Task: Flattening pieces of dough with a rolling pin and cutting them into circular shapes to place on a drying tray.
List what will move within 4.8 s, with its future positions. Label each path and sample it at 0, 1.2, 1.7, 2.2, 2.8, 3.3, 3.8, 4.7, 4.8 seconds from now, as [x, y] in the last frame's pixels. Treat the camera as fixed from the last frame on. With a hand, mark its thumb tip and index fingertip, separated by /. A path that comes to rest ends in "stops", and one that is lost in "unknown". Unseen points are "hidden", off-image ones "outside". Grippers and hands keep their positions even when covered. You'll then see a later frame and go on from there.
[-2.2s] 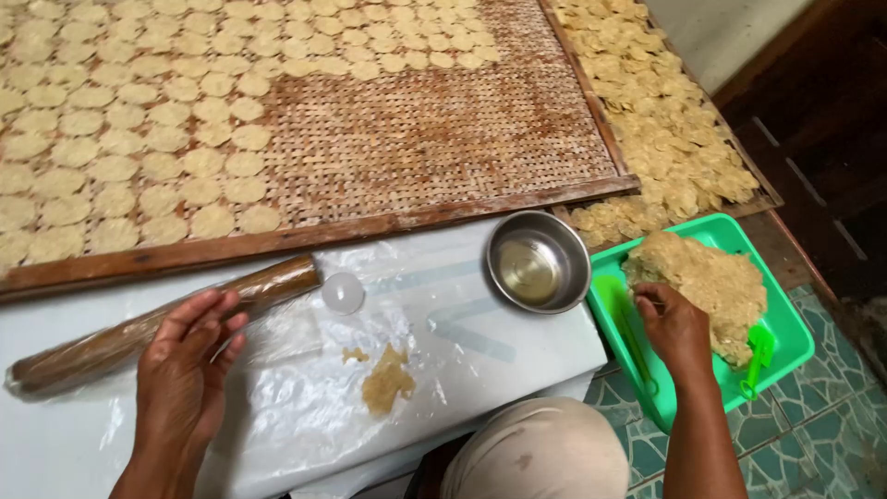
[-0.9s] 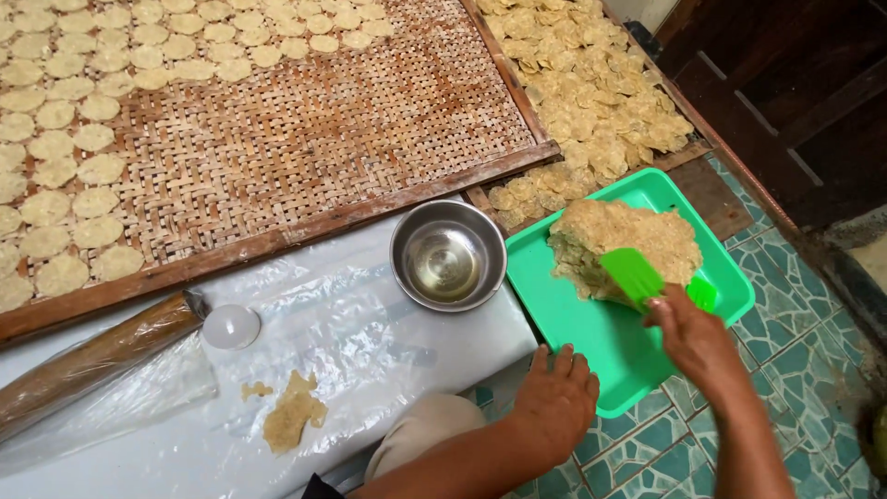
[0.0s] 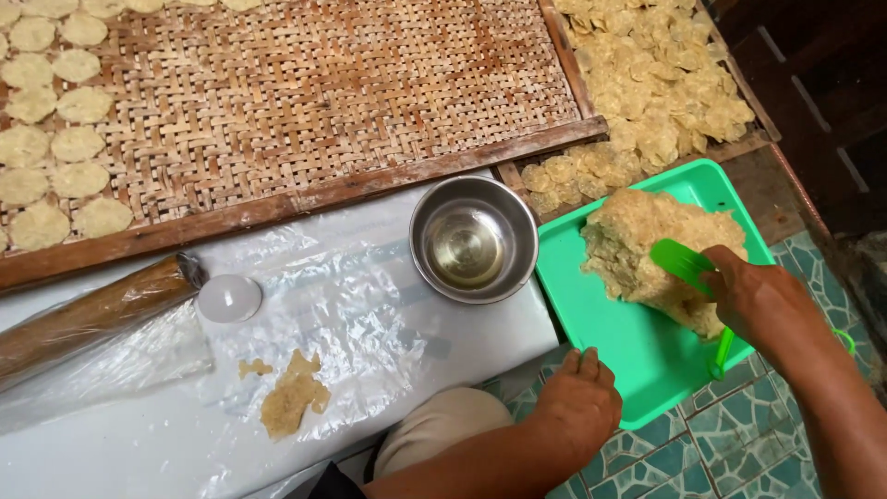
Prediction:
green plastic spatula: [696, 270] [650, 287] [614, 284] [672, 307] [650, 298] [585, 299] [674, 274] [678, 260] [676, 260]
left hand: [595, 417]/[600, 393] [604, 413]/[597, 384] [608, 410]/[600, 385] [600, 412]/[599, 382] [608, 414]/[601, 379] [617, 421]/[614, 388] [616, 417]/[611, 385] [617, 427]/[614, 392] [616, 425]/[614, 389]
right hand: [708, 282]/[707, 263] [652, 295]/[665, 286] [644, 316]/[640, 305] [678, 332]/[690, 328] [660, 322]/[661, 315] [589, 307]/[598, 312] [681, 298]/[699, 293] [692, 291]/[704, 282] [691, 288]/[705, 275]

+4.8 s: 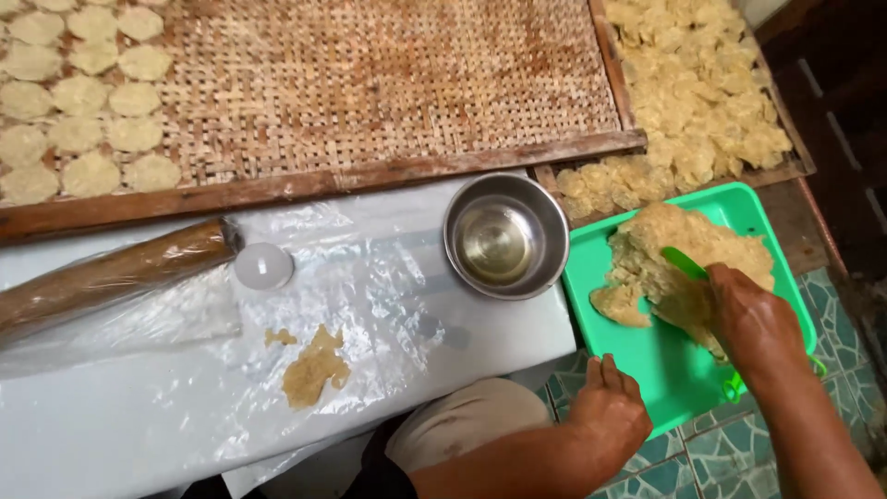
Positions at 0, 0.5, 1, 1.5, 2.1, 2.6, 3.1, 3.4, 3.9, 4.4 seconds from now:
green plastic spatula: [690, 268] [655, 255] [626, 276] [665, 271] [640, 257] [645, 282] [663, 309] [650, 289] [649, 271] [639, 267]
left hand: [618, 424]/[618, 389] [620, 426]/[617, 385] [624, 427]/[622, 396] [618, 436]/[622, 397] [634, 429]/[624, 393] [622, 427]/[618, 393] [625, 435]/[624, 399] [632, 433]/[622, 399] [633, 438]/[627, 407] [635, 439]/[629, 407]
right hand: [702, 295]/[717, 284] [671, 270]/[671, 255] [634, 306]/[631, 289] [695, 290]/[670, 257] [674, 280]/[641, 248] [647, 281]/[630, 262] [675, 320]/[680, 303] [653, 295]/[659, 279] [669, 307]/[667, 274] [640, 264]/[629, 259]

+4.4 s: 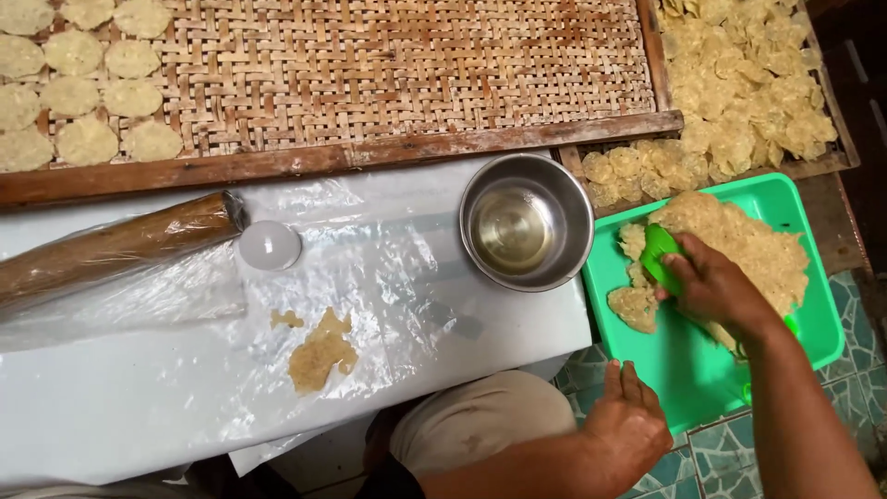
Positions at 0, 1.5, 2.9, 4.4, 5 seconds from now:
green plastic spatula: [664, 263] [646, 280] [633, 308] stops
fist-sized piece of dough: [633, 291] [623, 262] [611, 266] [630, 252] [340, 357]
left hand: [640, 438]/[637, 405] [644, 443]/[636, 416] [639, 445]/[645, 416] [158, 372]/[179, 344] [272, 412]/[275, 369]
right hand: [665, 260]/[653, 254] [650, 279]/[661, 275] [608, 296]/[627, 241] [601, 303]/[607, 256] [354, 355]/[331, 314]

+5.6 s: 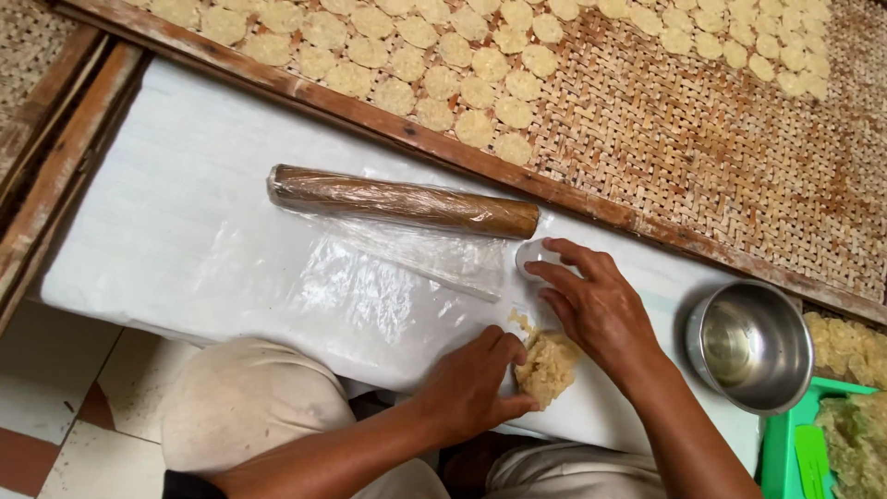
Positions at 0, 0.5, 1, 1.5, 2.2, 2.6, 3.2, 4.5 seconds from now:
plastic-wrapped wooden rolling pin: [403, 202] [405, 203] [425, 233] [527, 324] [522, 323] [530, 283] [519, 316] [515, 228]
small white round cutter: [538, 259] [674, 303] stops
fist-sized piece of dough: [546, 367] [553, 363] [551, 360] [551, 360] [551, 360] [551, 360] [551, 360] [555, 351]
left hand: [529, 408]/[517, 363] [512, 388]/[498, 374] [505, 314]/[508, 267] [525, 379]/[532, 318] [553, 312]/[576, 258] [546, 243]/[588, 197] [532, 339]/[529, 283] [516, 289]/[500, 222]
right hand: [551, 290]/[540, 265] [530, 245]/[520, 207] [510, 265]/[513, 222] [608, 402]/[619, 346] [586, 310]/[588, 263] [603, 259]/[592, 245] [584, 343]/[600, 292] [596, 344]/[591, 330]

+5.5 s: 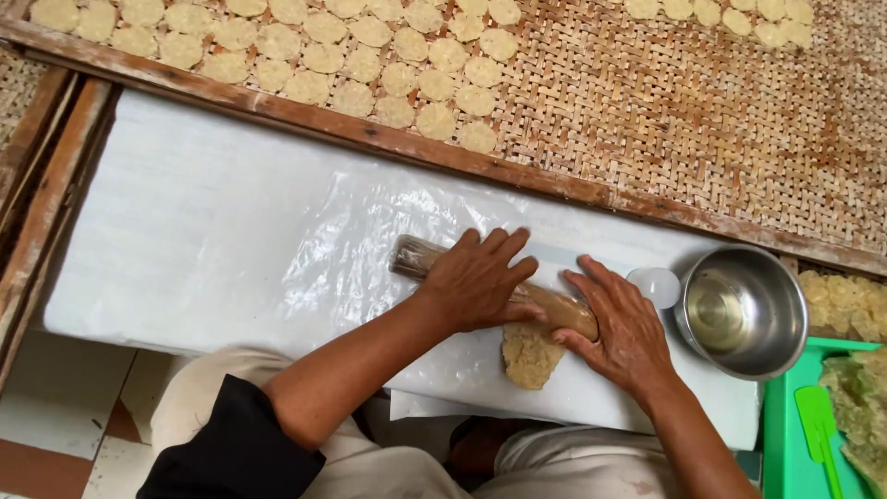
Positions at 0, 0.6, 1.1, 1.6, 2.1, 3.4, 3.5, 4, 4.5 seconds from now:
plastic-wrapped wooden rolling pin: [499, 288] [505, 279] [505, 286] [491, 291] [497, 262] [497, 289] [497, 292] [479, 300] [485, 269]
left hand: [536, 323]/[519, 270] [526, 261]/[554, 208] [523, 313]/[519, 253] [519, 331]/[501, 289] [522, 253]/[548, 195] [502, 319]/[519, 259] [495, 327]/[520, 271] [511, 319]/[513, 256] [507, 255]/[529, 199]
right hand: [553, 339]/[568, 280] [580, 262]/[580, 221] [560, 318]/[573, 259] [549, 335]/[566, 291] [575, 255]/[575, 213] [558, 330]/[575, 271] [561, 348]/[575, 292] [556, 307]/[554, 262] [565, 253]/[564, 216]

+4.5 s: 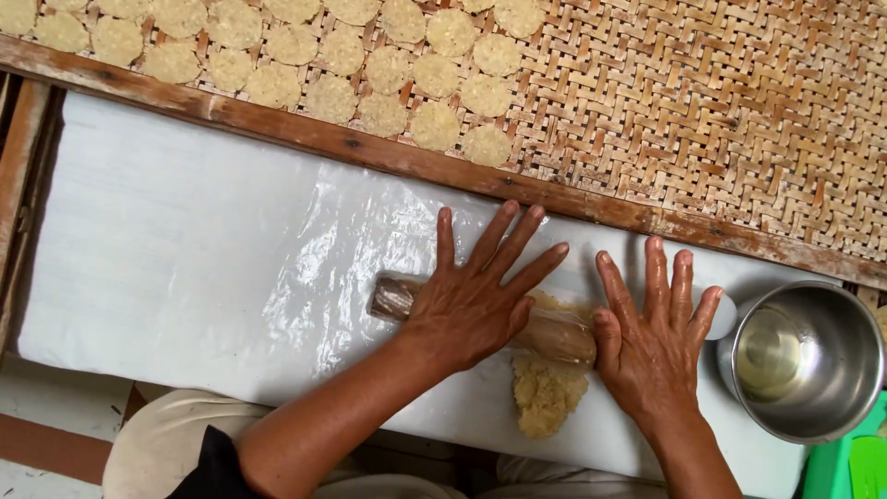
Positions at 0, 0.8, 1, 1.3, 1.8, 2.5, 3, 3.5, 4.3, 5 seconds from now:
plastic-wrapped wooden rolling pin: [499, 324] [513, 330] [512, 329] [517, 284] [505, 299] [534, 312] [503, 318] [523, 274] [508, 298] [500, 324]
left hand: [527, 309]/[560, 246] [521, 315]/[556, 254] [527, 321]/[549, 258] [537, 229]/[570, 168] [535, 280]/[552, 211] [529, 358]/[562, 299] [534, 328]/[541, 253] [554, 225]/[587, 162] [550, 284]/[563, 213] [528, 323]/[538, 253]
right hand: [598, 313]/[602, 262] [590, 338]/[613, 281] [593, 335]/[616, 281] [610, 249]/[631, 194] [582, 288]/[605, 232] [609, 390]/[639, 323] [586, 334]/[603, 280] [621, 246]/[638, 191] [604, 283]/[625, 226] [592, 319]/[623, 262]

